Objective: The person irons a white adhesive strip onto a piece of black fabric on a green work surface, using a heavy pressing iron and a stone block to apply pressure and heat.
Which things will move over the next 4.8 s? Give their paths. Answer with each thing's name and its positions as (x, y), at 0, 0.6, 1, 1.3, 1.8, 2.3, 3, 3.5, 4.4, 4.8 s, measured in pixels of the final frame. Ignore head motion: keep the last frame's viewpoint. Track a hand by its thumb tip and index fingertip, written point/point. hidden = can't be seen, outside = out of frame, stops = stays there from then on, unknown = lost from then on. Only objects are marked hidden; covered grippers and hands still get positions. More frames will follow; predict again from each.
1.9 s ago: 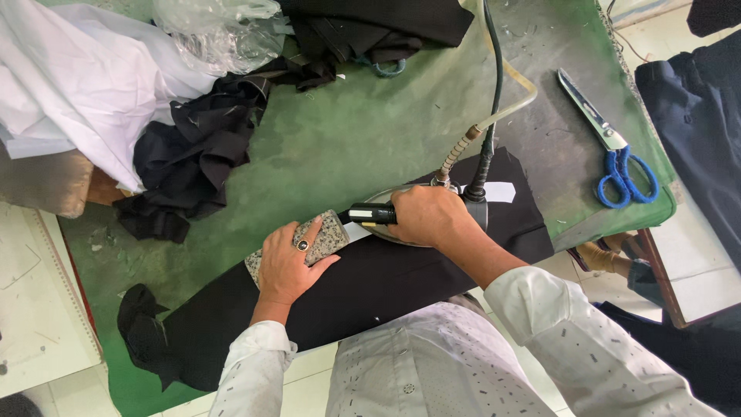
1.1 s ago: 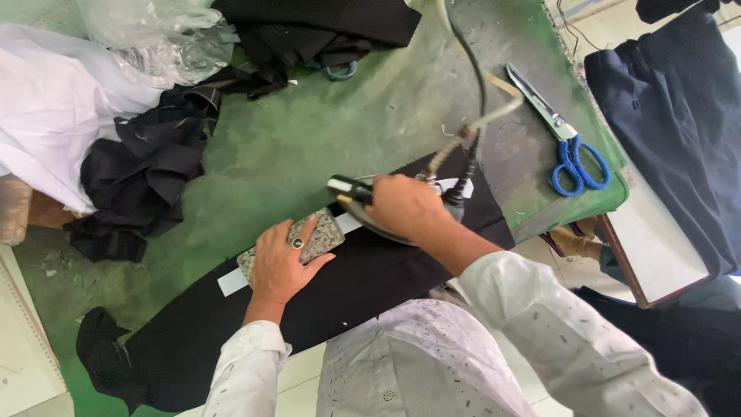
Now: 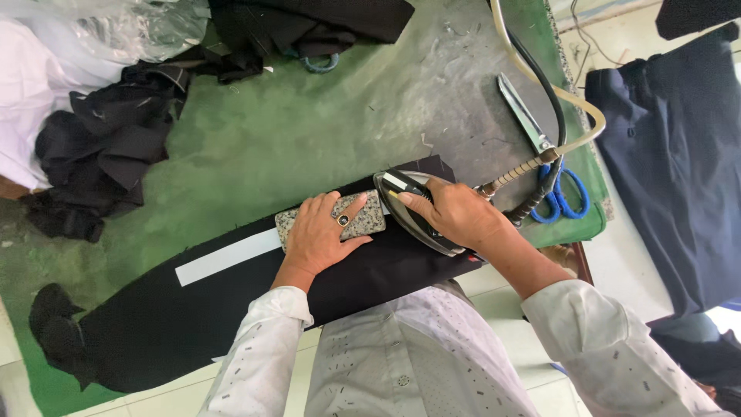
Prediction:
steam iron with black handle: (431, 212) (416, 214) (415, 214) (418, 210) (415, 230) (370, 228) (455, 233) (458, 229) (452, 231) (450, 231)
speckled stone block: (330, 221) (331, 221) (330, 221) (333, 220) (268, 232) (236, 240) stops
left hand: (369, 238)/(366, 195) (367, 240)/(362, 197) (367, 238)/(360, 196) (369, 238)/(362, 197) (306, 232)/(279, 198) (435, 274)/(436, 257) (387, 245)/(376, 227) (405, 247)/(378, 211) (366, 215)/(358, 216) (362, 217)/(357, 219)
right hand: (404, 193)/(428, 194) (401, 194)/(430, 198) (399, 192)/(431, 202) (402, 189)/(436, 205) (386, 239)/(416, 222) (331, 256)/(360, 226) (436, 242)/(465, 234) (434, 237)/(460, 233) (428, 234)/(456, 231) (428, 234)/(454, 230)

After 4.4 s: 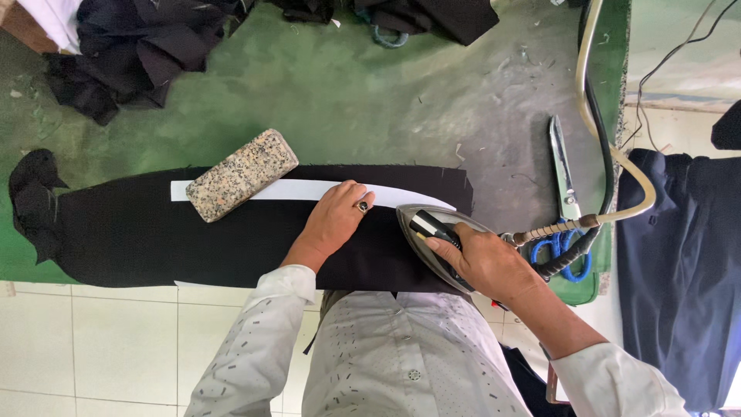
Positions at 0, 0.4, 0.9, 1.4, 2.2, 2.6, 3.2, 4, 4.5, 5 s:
steam iron with black handle: (454, 246) (452, 245) (443, 244) (377, 219) (351, 211) (348, 211) (373, 221) (415, 229) (423, 225) (432, 215)
left hand: (375, 201)/(366, 199) (370, 201)/(364, 201) (356, 207)/(355, 194) (315, 228)/(289, 204) (269, 239)/(232, 225) (256, 254)/(210, 251) (317, 271)/(277, 260) (364, 268)/(338, 241) (390, 276)/(373, 240) (401, 281)/(391, 245)
right hand: (430, 239)/(456, 247) (430, 239)/(455, 245) (419, 234)/(445, 240) (326, 230)/(365, 210) (316, 219)/(331, 198) (319, 216)/(328, 193) (345, 221)/(361, 197) (395, 229)/(413, 208) (405, 220)/(428, 200) (416, 208)/(439, 189)

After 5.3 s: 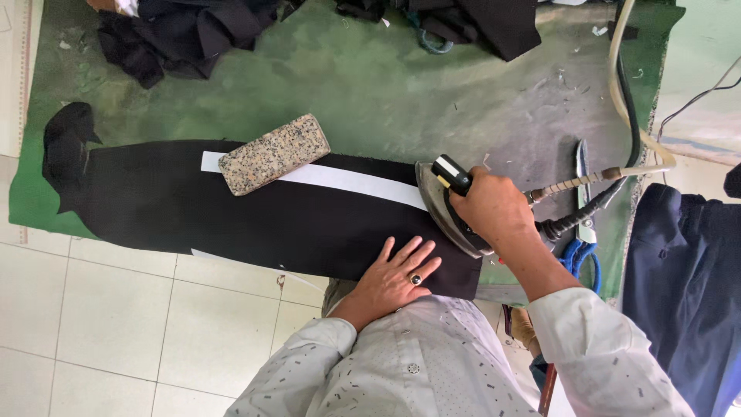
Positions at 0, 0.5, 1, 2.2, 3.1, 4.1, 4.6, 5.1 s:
steam iron with black handle: (461, 208) (464, 199) (467, 188) (385, 198) (243, 165) (204, 159) (197, 165) (287, 188)
speckled stone block: (274, 155) (274, 155) (274, 155) (273, 148) (259, 108) (259, 108) (259, 108) (265, 107)
left hand: (431, 293)/(442, 260) (440, 298)/(453, 262) (439, 303)/(453, 267) (285, 172)/(288, 145) (187, 196)/(159, 174) (179, 197)/(140, 172) (126, 153)/(100, 128) (253, 131)/(253, 87)
right hand: (450, 196)/(473, 186) (453, 186)/(470, 172) (452, 181)/(463, 166) (353, 206)/(366, 188) (215, 164)/(226, 163) (173, 152)/(189, 155) (177, 155)/(185, 160) (261, 180)/(274, 183)

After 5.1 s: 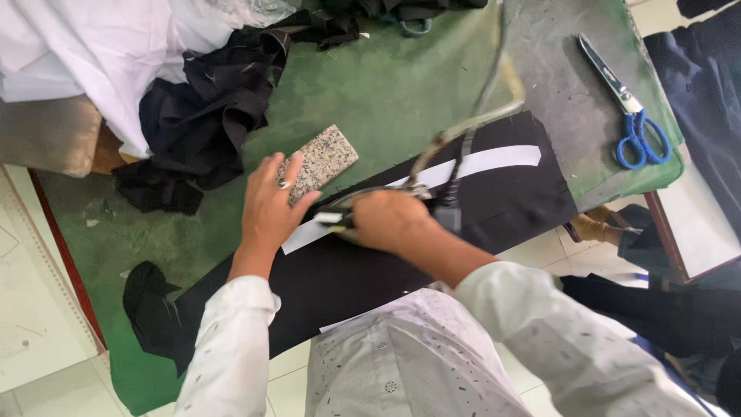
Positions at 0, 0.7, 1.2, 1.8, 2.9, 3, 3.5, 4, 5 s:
steam iron with black handle: (388, 220) (449, 191) (456, 193) (501, 172) (584, 145) (570, 147) (561, 142) (555, 138) (514, 159)
speckled stone block: (309, 168) (308, 166) (309, 235) (390, 200) (450, 165) (440, 167) (396, 189) (395, 185) (360, 193)
left hand: (319, 193)/(299, 154) (328, 187)/(319, 139) (333, 255)/(330, 216) (421, 220)/(420, 179) (474, 190)/(485, 146) (464, 192)/(471, 149) (424, 207)/(427, 165) (424, 203)/(424, 161) (389, 204)/(374, 167)
right hand: (363, 227)/(372, 223) (426, 183)/(438, 169) (431, 184)/(441, 173) (488, 154)/(484, 162) (574, 130)/(569, 130) (561, 139)/(560, 136) (536, 156)/(539, 142) (528, 151)/(530, 134) (489, 182)/(489, 164)

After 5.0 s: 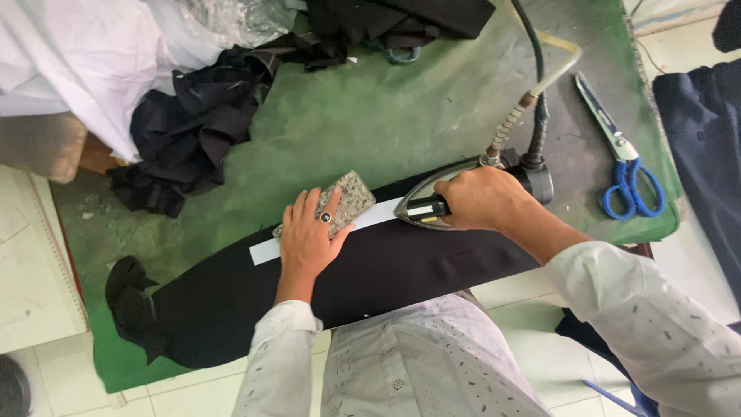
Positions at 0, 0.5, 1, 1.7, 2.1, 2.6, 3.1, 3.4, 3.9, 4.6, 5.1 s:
steam iron with black handle: (472, 198) (444, 215) (430, 218) (370, 299) (427, 267) (461, 252) (379, 243) (468, 219) (490, 214) (412, 216) (273, 253)
speckled stone block: (324, 213) (306, 178) (297, 172) stops
left hand: (351, 226)/(338, 190) (330, 193)/(318, 155) (281, 261)/(244, 246) (221, 286)/(209, 270) (231, 282)/(207, 270) (236, 282)/(208, 270) (236, 280)/(207, 270) (237, 281)/(208, 271) (236, 281)/(208, 271) (234, 279)/(205, 270) (230, 282)/(198, 272)
right hand: (445, 218)/(449, 200) (419, 239)/(422, 214) (400, 245)/(406, 220) (325, 336)/(358, 312) (418, 286)/(417, 281) (451, 286)/(447, 262) (355, 258)/(364, 249) (446, 234)/(457, 223) (473, 233)/(475, 214) (390, 237)/(397, 218) (247, 267)/(258, 262)

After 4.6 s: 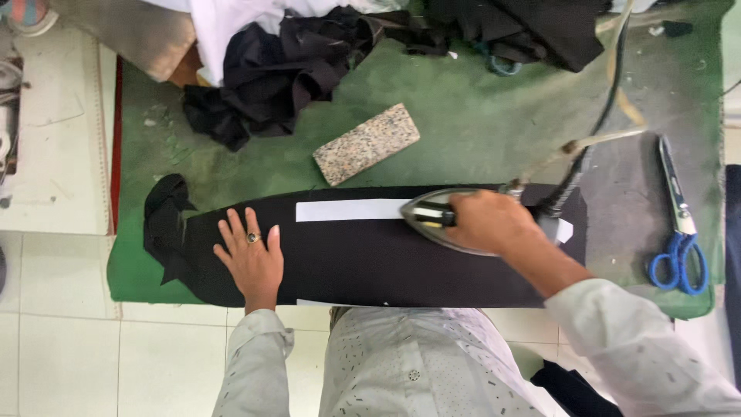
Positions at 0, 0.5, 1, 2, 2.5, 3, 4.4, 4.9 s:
steam iron with black handle: (475, 220) (325, 214) (314, 213) stops
right hand: (448, 233)/(456, 218) (298, 219)/(308, 217) (288, 211)/(299, 214) stops

